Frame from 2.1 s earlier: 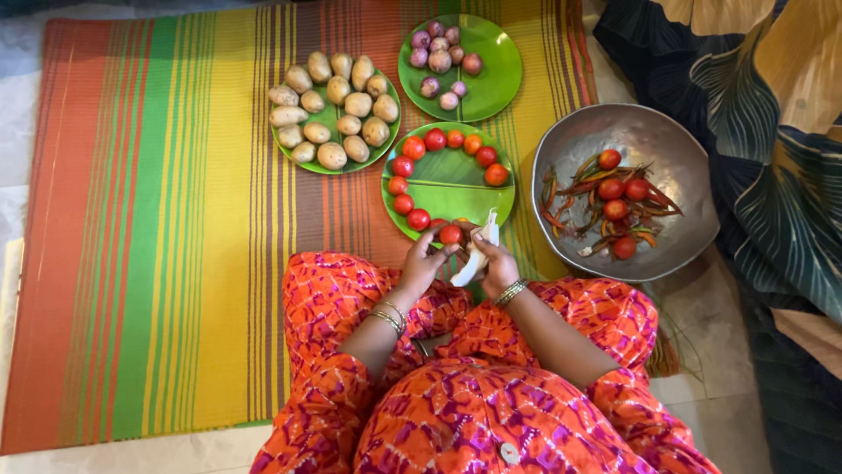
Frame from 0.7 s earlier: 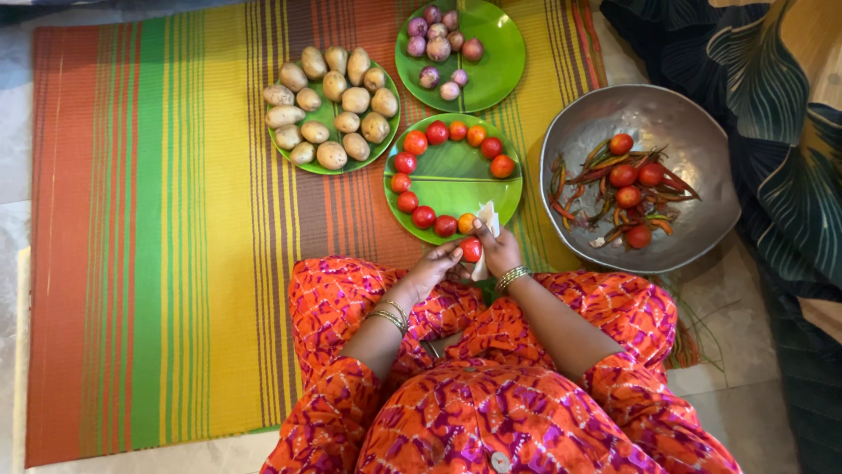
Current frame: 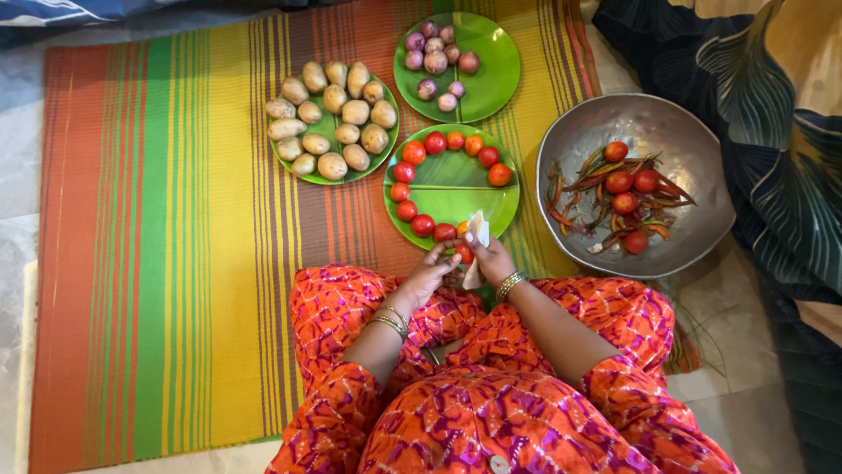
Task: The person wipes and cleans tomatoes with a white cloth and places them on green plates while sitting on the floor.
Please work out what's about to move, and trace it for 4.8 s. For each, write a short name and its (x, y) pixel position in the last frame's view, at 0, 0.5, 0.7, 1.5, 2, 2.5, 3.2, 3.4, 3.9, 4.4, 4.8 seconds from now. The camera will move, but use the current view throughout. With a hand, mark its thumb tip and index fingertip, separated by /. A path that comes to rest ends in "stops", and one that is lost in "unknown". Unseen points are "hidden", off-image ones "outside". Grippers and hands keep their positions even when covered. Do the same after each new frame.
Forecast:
white cloth: (476, 244) (474, 244) (477, 243) (484, 246) (478, 248) (479, 235) (502, 227) (511, 244) (513, 256) (507, 213) (491, 215)
red tomato: (463, 252) (458, 246) (458, 244) (464, 242) (460, 239) (456, 244) (450, 247) (454, 249) (477, 231) (466, 198) (468, 196)
left hand: (458, 257)/(461, 243) (450, 248)/(458, 243) (445, 244)/(456, 241) (454, 247)/(459, 236) (454, 248)/(455, 231) (448, 246)/(459, 236) (443, 245)/(449, 241) (456, 255)/(448, 237) (473, 239)/(462, 214) (451, 201)/(458, 182) (465, 204)/(459, 183)
right hand: (471, 235)/(463, 237) (467, 241)/(463, 239) (471, 236)/(465, 242) (473, 245)/(470, 235) (461, 248)/(463, 225) (465, 247)/(469, 242) (493, 229)/(499, 217) (519, 221)/(511, 219) (527, 235)/(520, 234) (518, 192)/(513, 184) (493, 185)/(483, 188)

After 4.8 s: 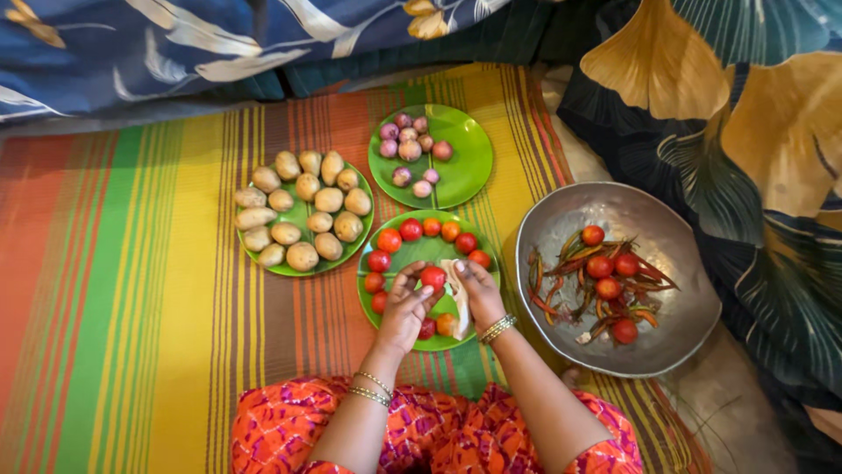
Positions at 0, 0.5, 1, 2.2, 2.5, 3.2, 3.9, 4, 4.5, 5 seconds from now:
white cloth: (458, 295) (459, 299) (460, 301) (456, 304) (458, 300) (457, 279) (458, 314) stops
red tomato: (432, 279) (435, 274) (435, 277) (437, 278) (438, 277) (445, 285) (449, 277) (449, 276) (452, 279) (445, 279)
left hand: (428, 288)/(422, 265) (427, 284)/(423, 264) (424, 279)/(429, 260) (433, 284)/(432, 264) (432, 283)/(432, 263) (452, 300)/(443, 267) (443, 284)/(435, 269) (441, 284)/(434, 271) (442, 282)/(437, 271) (453, 291)/(434, 266)
right hand: (459, 264)/(450, 266) (444, 282)/(442, 267) (453, 272)/(448, 270) (446, 280)/(443, 276) (457, 272)/(451, 274) (449, 270)/(444, 272) (464, 263)/(450, 270) stops

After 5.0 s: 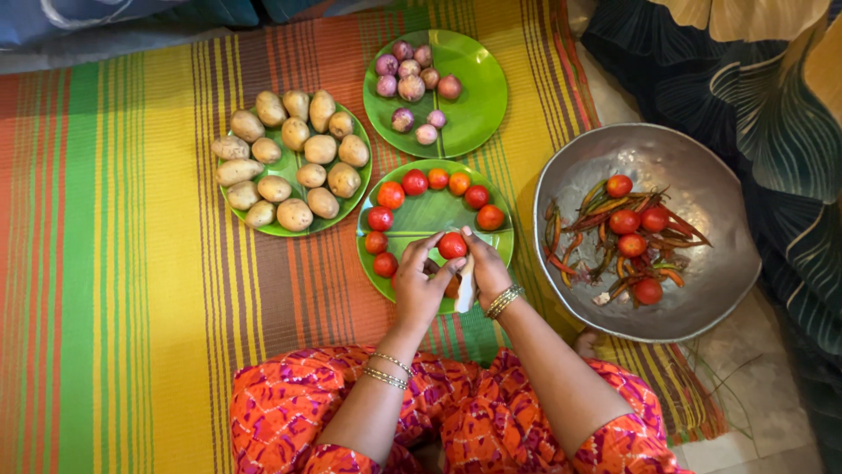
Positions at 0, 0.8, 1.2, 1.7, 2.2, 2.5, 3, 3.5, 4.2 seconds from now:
left hand: (463, 260)/(442, 232) (452, 255)/(444, 231) (440, 249)/(437, 233) (440, 248)/(436, 237) (440, 253)/(428, 242) (437, 251)/(428, 240) (463, 266)/(448, 235) (470, 274)/(460, 247) (465, 270)/(463, 253)

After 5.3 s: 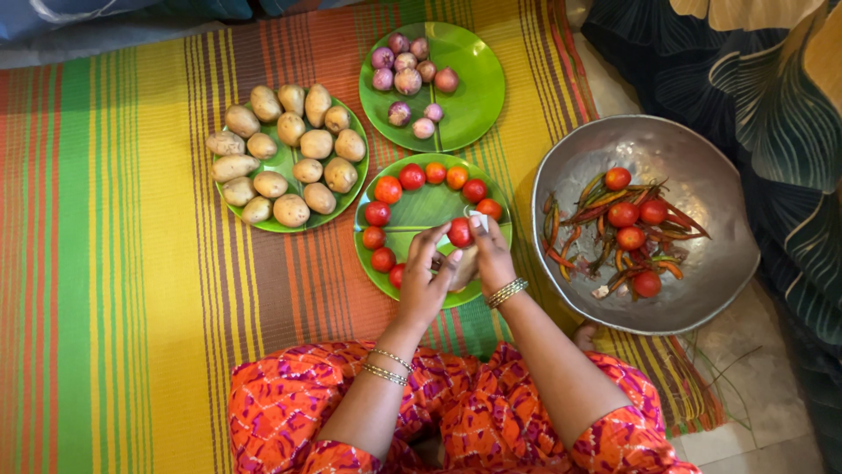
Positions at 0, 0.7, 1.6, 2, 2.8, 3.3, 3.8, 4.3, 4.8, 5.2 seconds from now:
white cloth: (468, 258) (462, 277) (449, 246) (395, 318) (393, 319) (397, 312) (441, 263) (539, 252) (554, 282) (551, 248)
red tomato: (460, 233) (463, 254) (416, 230) (460, 249) (477, 269) (481, 271) (480, 262) (479, 255) stops
left hand: (459, 253)/(448, 224) (472, 270)/(466, 242) (425, 239)/(409, 219) (468, 262)/(454, 233) (485, 284)/(478, 256) (487, 281)/(480, 261) (479, 289)/(480, 268) (499, 358)/(500, 347) (512, 379)/(497, 365) (508, 364)/(485, 353)
right hand: (476, 221)/(466, 219) (478, 217)/(447, 233) (441, 246)/(449, 236) (384, 332)/(384, 303) (383, 331)/(384, 309) (389, 324)/(391, 301) (432, 270)/(435, 253) (540, 239)/(540, 234) (561, 267)/(560, 265) (539, 249)/(548, 243)

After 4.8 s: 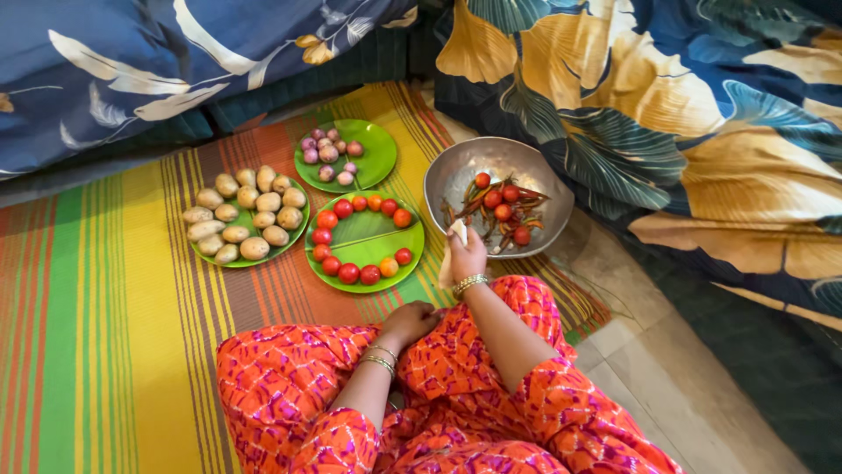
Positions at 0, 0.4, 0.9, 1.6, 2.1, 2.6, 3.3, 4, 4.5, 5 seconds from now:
white cloth: (453, 245) (439, 219) hidden hidden hidden (395, 246) (393, 256) (386, 262) (394, 264) (400, 269)
red tomato: (521, 236) (521, 236) hidden hidden hidden hidden hidden hidden (387, 275) (387, 272)
left hand: (442, 316)/(433, 317) (439, 311)/(425, 316) (421, 291)/(410, 291) (403, 270)/(393, 274) (405, 268)/(397, 273) (378, 266)/(393, 267) (381, 268)/(393, 263) (372, 268)/(396, 266) (373, 264)/(400, 271) (372, 261)/(384, 289)
right hand: (452, 232)/(453, 233) (430, 219)/(437, 218) (498, 224)/(510, 207) (506, 238)/(525, 228) (484, 231)/(500, 216) (386, 248)/(395, 240) (386, 251)/(387, 255) (378, 257)/(382, 256) (385, 256)/(386, 260) (390, 255)/(389, 262)

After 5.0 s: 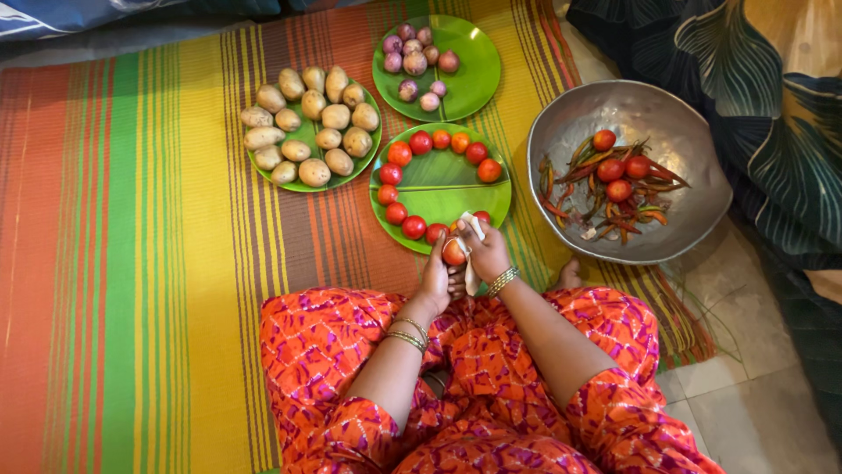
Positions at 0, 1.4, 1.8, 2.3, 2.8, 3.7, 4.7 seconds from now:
white cloth: (470, 245) (476, 271) (455, 240) (478, 274) (477, 246) (472, 256) (462, 241)
red tomato: (454, 252) (465, 262) (466, 260) (467, 258) (467, 257) (467, 225) (452, 210)
left hand: (439, 232)/(446, 270) (456, 243)/(473, 249) (434, 232)/(455, 235) (457, 241)/(474, 252) (453, 242)/(469, 264) (482, 244)/(463, 214) (458, 214)/(454, 197)
right hand: (462, 226)/(457, 231) (463, 225)/(459, 231) (452, 244)/(454, 229) (470, 231)/(466, 234) (466, 237)/(470, 240) (477, 198)/(465, 214) (465, 203)/(456, 210)

